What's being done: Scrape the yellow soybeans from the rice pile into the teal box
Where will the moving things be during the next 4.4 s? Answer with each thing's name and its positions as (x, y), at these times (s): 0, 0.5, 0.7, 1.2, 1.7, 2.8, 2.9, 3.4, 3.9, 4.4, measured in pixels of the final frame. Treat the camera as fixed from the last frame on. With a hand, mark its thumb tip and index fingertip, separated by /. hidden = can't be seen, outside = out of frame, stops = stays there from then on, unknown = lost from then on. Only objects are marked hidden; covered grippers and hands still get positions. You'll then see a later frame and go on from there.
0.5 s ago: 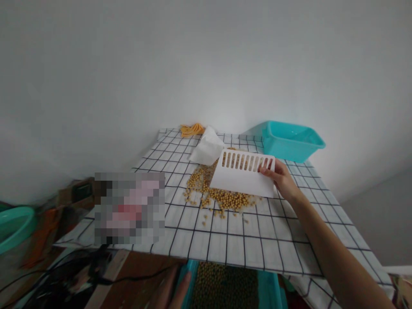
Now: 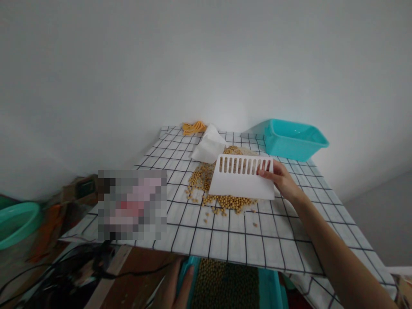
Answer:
white slotted plastic scraper: (243, 178) (244, 177) (241, 181) (239, 186) (248, 184) (308, 224) (307, 227) (303, 238) (307, 239) (297, 225)
teal box containing soybeans: hidden hidden (233, 290) (232, 291) (232, 292) (229, 307) (228, 308) (231, 308) stops
yellow soybeans mixed with rice: (222, 196) (223, 197) (223, 203) (223, 209) (214, 187) (228, 183) stops
right hand: (258, 172)/(257, 168) (259, 172)/(258, 166) (256, 177)/(255, 173) (254, 180)/(253, 177) (262, 176)/(261, 172) (330, 217)/(326, 213) (332, 225)/(328, 220) (325, 237)/(324, 233) (329, 235)/(328, 228) (320, 226)/(321, 222)

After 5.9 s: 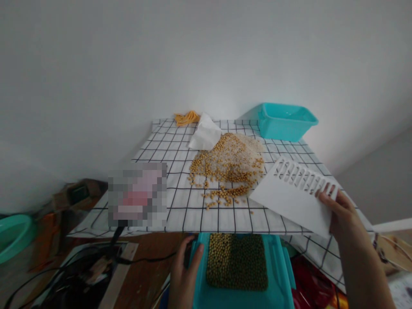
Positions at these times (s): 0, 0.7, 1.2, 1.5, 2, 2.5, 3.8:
white slotted plastic scraper: (296, 195) (287, 210) (287, 198) (280, 196) (272, 191) (272, 193) (273, 196)
right hand: (317, 193)/(316, 187) (308, 204)/(307, 201) (307, 195)/(304, 193) (300, 192)/(298, 191) (291, 189)/(291, 188) (290, 189)/(289, 188) (291, 192)/(295, 193)

